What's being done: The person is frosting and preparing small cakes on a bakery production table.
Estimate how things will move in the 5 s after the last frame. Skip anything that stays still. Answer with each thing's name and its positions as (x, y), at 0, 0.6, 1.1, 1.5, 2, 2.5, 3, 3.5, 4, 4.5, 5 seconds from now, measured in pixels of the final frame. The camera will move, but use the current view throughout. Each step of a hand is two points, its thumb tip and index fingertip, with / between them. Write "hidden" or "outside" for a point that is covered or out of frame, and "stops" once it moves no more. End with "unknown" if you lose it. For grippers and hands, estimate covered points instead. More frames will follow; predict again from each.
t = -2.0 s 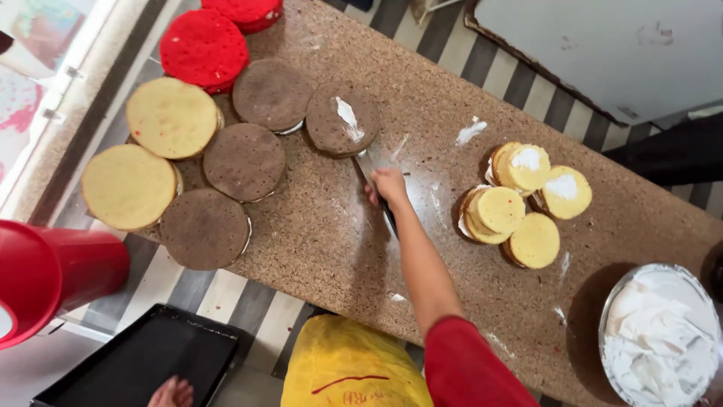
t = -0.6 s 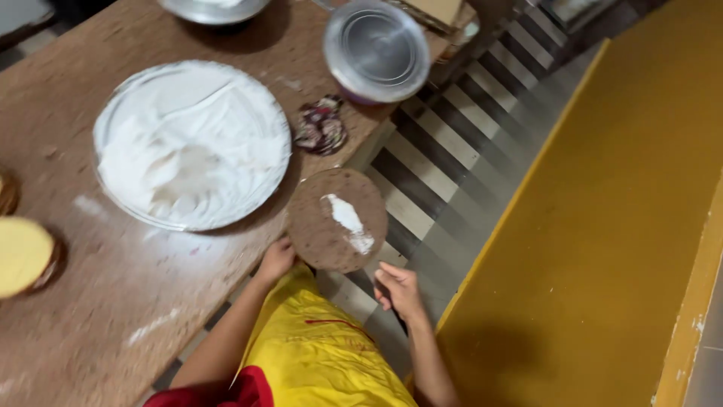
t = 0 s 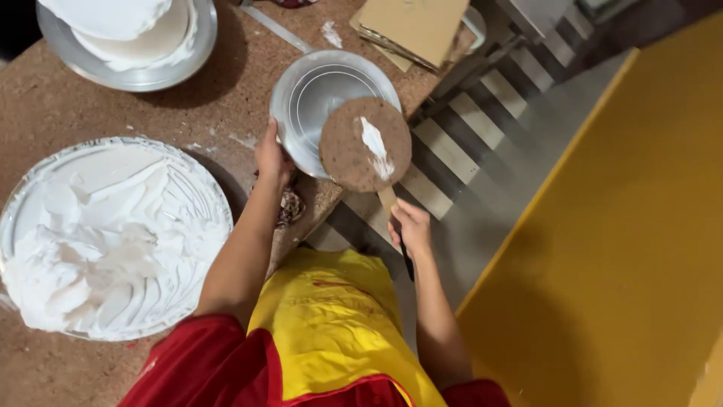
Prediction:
metal icing spatula with black handle: (392, 210) (415, 174) (422, 172) (431, 183) (444, 147) (474, 132) (473, 129) (504, 174) (472, 172) (512, 183) (494, 189)
round chocolate cake with white frosting: (365, 144) (361, 106) (367, 111) (369, 114) (377, 119) (397, 112) (402, 116) (395, 112) stops
round metal cake turntable: (334, 115) (362, 111) (366, 120) (366, 120) (370, 125) (388, 123) stops
left hand: (272, 115)/(285, 123) (376, 164)/(314, 143) (380, 163)/(319, 150) (378, 168)/(319, 147) (366, 195)/(349, 191) (371, 186)/(376, 185) (385, 185)/(391, 188) (359, 177)/(349, 171) (359, 179)/(359, 169) (393, 212)/(396, 207) (340, 191)/(351, 182)
right hand: (396, 206)/(388, 199) (406, 164)/(408, 156) (415, 163)/(415, 155) (428, 178)/(425, 171) (455, 166)/(454, 143) (473, 148)/(467, 131) (477, 145)/(470, 129) (517, 171)/(505, 167) (478, 171)/(466, 167) (525, 184)/(514, 178) (502, 190)/(490, 184)

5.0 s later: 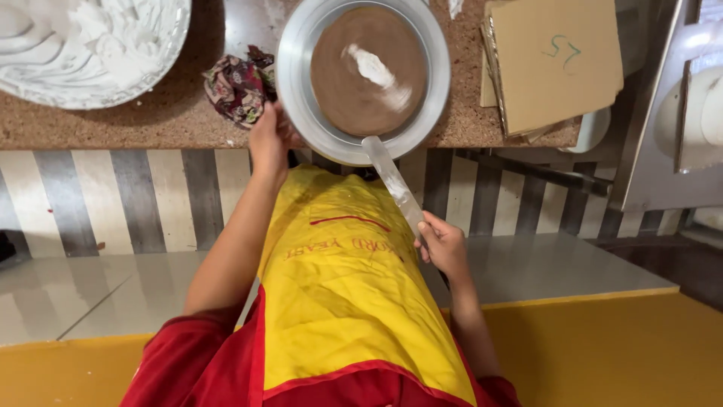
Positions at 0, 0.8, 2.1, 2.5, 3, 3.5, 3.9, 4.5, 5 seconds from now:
metal icing spatula with black handle: (415, 217) (373, 195) (301, 74) outside (209, 100) (411, 129) (281, 66) outside (188, 84)
left hand: (267, 106)/(289, 104) (266, 91)/(252, 90) (217, 105)/(219, 88) (157, 86)/(143, 66) (218, 108)/(220, 84) (290, 106)/(291, 79) (128, 95)/(116, 76) (128, 96)/(110, 66) (150, 120)/(150, 101)
right hand: (420, 224)/(416, 210) (381, 205)/(377, 190) (316, 98)/(292, 70) outside (222, 104)/(217, 95) (398, 172)/(414, 148) (305, 99)/(287, 69) outside (195, 84)/(191, 73)

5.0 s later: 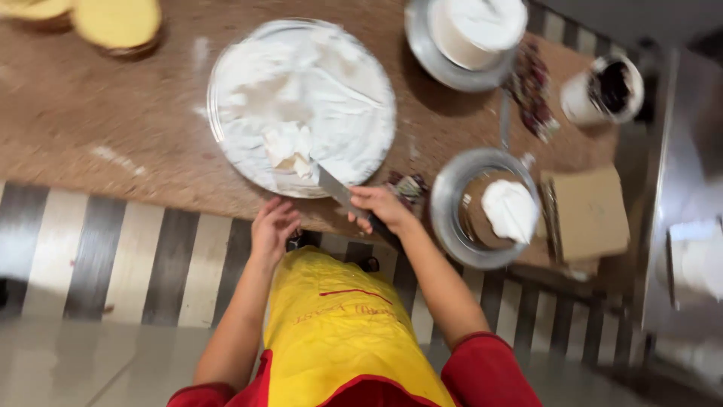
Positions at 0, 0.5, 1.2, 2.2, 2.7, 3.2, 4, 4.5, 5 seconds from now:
metal icing spatula with black handle: (345, 198) (538, 274) (514, 276) (528, 280) (524, 278) (513, 278) (527, 276) (518, 266) (521, 264)
round chocolate cake with white frosting: (498, 209) (498, 209) (494, 202) (497, 200) (493, 196) (512, 201) (490, 194) (492, 187) (507, 192)
round metal cake turntable: (483, 208) (483, 208) (479, 204) (480, 200) (479, 199) (495, 199) (474, 194) (478, 188) (492, 192)
left hand: (285, 214)/(281, 198) (384, 224)/(382, 207) (412, 218)/(413, 213) (421, 224)/(422, 226) (416, 221)/(417, 227) (431, 219)/(434, 229) (393, 172)/(399, 186) (398, 247)/(403, 249) (421, 255)/(416, 257)
right hand: (355, 199)/(345, 190) (509, 297)/(526, 282) (510, 294)/(520, 280) (510, 296)/(519, 282) (517, 296)/(525, 281) (514, 293)/(519, 283) (511, 289)/(518, 275) (510, 283)/(519, 269) (512, 281)/(521, 267)

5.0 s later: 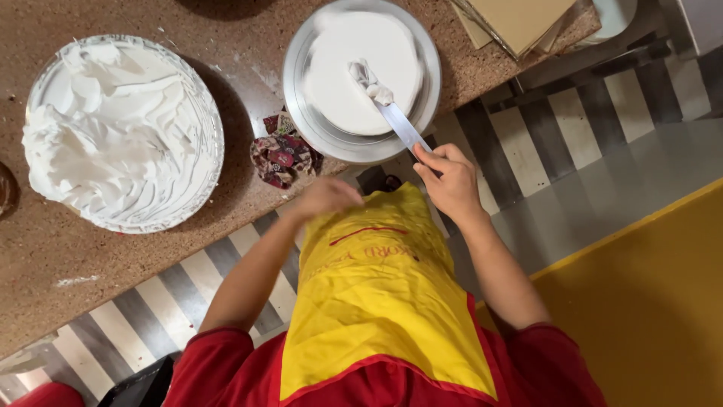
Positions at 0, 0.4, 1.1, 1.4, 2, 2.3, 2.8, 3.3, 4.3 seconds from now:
metal icing spatula with black handle: (415, 142) (416, 141) (392, 209) (304, 183) (261, 164) (291, 156) (208, 63) (250, 146) (313, 42)
round chocolate cake with white frosting: (363, 72) (368, 74) (339, 84) (346, 93) (346, 93) (346, 93) (346, 93) (346, 93) (330, 99)
round metal cake turntable: (361, 80) (367, 82) (340, 90) (350, 102) (350, 102) (350, 102) (350, 102) (350, 102) (325, 106)
left hand: (348, 186)/(347, 191) (339, 170)/(341, 174) (306, 159)/(285, 121) (269, 188)/(256, 171) (251, 192)/(235, 178) (247, 187)/(232, 174) (244, 187)/(228, 180) (299, 168)/(294, 154) (354, 156)/(355, 139)
right hand: (417, 166)/(416, 146) (417, 165)/(418, 144) (419, 228)/(405, 212) (333, 208)/(314, 185) (271, 171)/(268, 168) (300, 151)/(290, 145) (204, 81)/(219, 78) (250, 139)/(250, 139) (314, 63)/(306, 57)

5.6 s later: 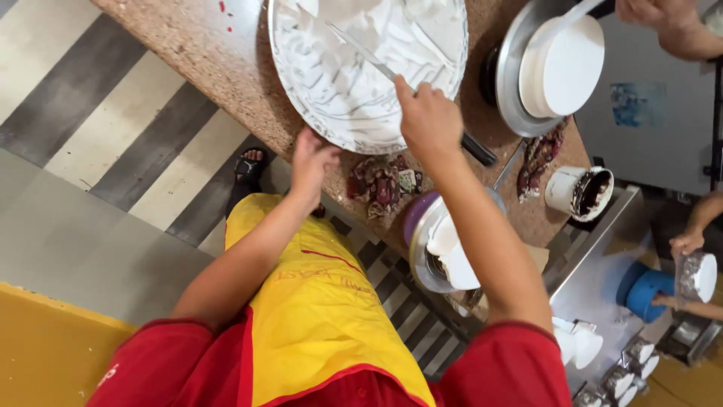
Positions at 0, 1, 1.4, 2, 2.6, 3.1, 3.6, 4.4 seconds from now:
metal icing spatula with black handle: (407, 90) (569, 278) (538, 271) (529, 279) (523, 275) (522, 279) (529, 267) (528, 260)
round chocolate cake with white frosting: (454, 251) (494, 245) (497, 243) (489, 242) (486, 236) stops
round metal cake turntable: (450, 240) (478, 239) (484, 237) (475, 236) (473, 229) (473, 223) stops
left hand: (335, 159)/(322, 128) (413, 238)/(425, 232) (422, 229)/(436, 219) (416, 244)/(422, 230) (422, 238)/(427, 224) (423, 224)/(432, 219) (422, 219)/(433, 215) (421, 227)/(431, 224)
right hand: (418, 105)/(404, 78) (555, 272)/(548, 258) (527, 281)/(518, 264) (523, 280)/(516, 267) (512, 274)/(513, 267) (515, 282)/(509, 263) (524, 271)/(522, 264) (517, 268)/(514, 256)

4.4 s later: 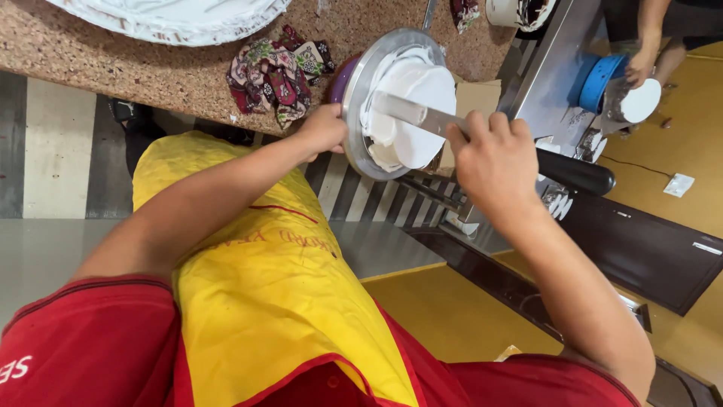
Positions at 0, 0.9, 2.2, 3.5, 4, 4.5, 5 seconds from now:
metal icing spatula with black handle: (472, 135) (470, 145) (340, 126) (353, 221) (345, 244) (185, 49) (365, 215)
round chocolate cake with white frosting: (415, 113) (413, 113) (416, 119) (392, 118) (392, 129) (383, 131) (373, 124)
round metal cake turntable: (394, 104) (393, 105) (396, 114) (383, 121) (381, 132) (370, 131) (360, 123)
left hand: (345, 123)/(357, 115) (336, 100)/(338, 83) (188, 85)/(184, 53) (268, 214)/(266, 213) (280, 69)/(292, 69) (79, 18)/outside (281, 154)/(286, 125)
right hand: (461, 149)/(455, 134) (456, 149)/(453, 143) (350, 162)/(346, 133) (350, 237)/(363, 219) (344, 258)/(345, 239) (198, 106)/(195, 66) (342, 243)/(360, 224)

